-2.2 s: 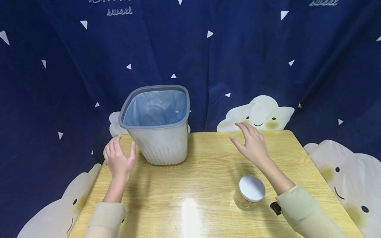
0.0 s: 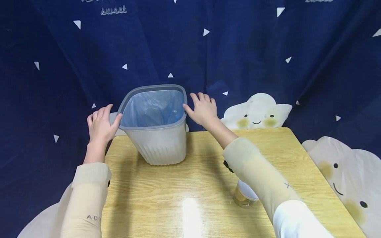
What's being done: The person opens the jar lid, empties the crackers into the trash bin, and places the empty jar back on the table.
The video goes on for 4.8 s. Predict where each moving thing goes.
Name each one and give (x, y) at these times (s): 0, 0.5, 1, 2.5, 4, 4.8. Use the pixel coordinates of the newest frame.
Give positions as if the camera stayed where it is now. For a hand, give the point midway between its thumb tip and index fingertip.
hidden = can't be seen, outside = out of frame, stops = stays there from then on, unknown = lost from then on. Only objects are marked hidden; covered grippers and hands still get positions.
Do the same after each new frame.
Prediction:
white trash bin with blue liner: (155, 125) (155, 125) (155, 125) (157, 125) (174, 123) (186, 122)
left hand: (118, 109) (122, 107) (124, 108) (125, 108) (142, 105) (154, 104)
right hand: (189, 99) (186, 99) (185, 99) (188, 101) (205, 99) unknown

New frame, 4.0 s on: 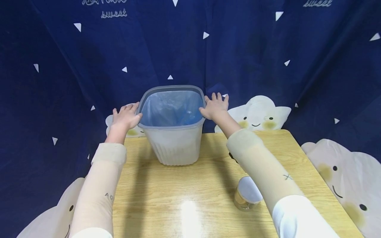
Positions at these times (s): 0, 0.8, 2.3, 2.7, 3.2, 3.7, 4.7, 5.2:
white trash bin with blue liner: (173, 126) (186, 124) (202, 123) (205, 123) (207, 122) stops
left hand: (142, 107) (154, 106) (172, 104) (174, 104) unknown

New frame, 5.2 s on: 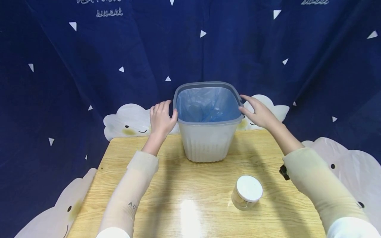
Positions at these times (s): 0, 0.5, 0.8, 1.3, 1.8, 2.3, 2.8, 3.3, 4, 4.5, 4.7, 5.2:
left hand: (174, 105) (174, 110) (174, 115) (181, 126) (190, 135) (201, 145) (214, 154) (224, 164) (235, 177) (238, 180) (239, 182) (243, 183)
right hand: (242, 101) (250, 109) (254, 116) (258, 126) (261, 135) (263, 146) (266, 155) (269, 165) (267, 178) (263, 186) (261, 188) (258, 191)

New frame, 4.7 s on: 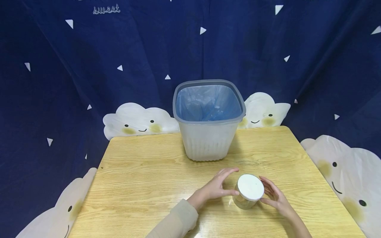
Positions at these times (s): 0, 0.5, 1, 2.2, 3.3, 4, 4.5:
left hand: (240, 181) (244, 183) (249, 187) (252, 189) stops

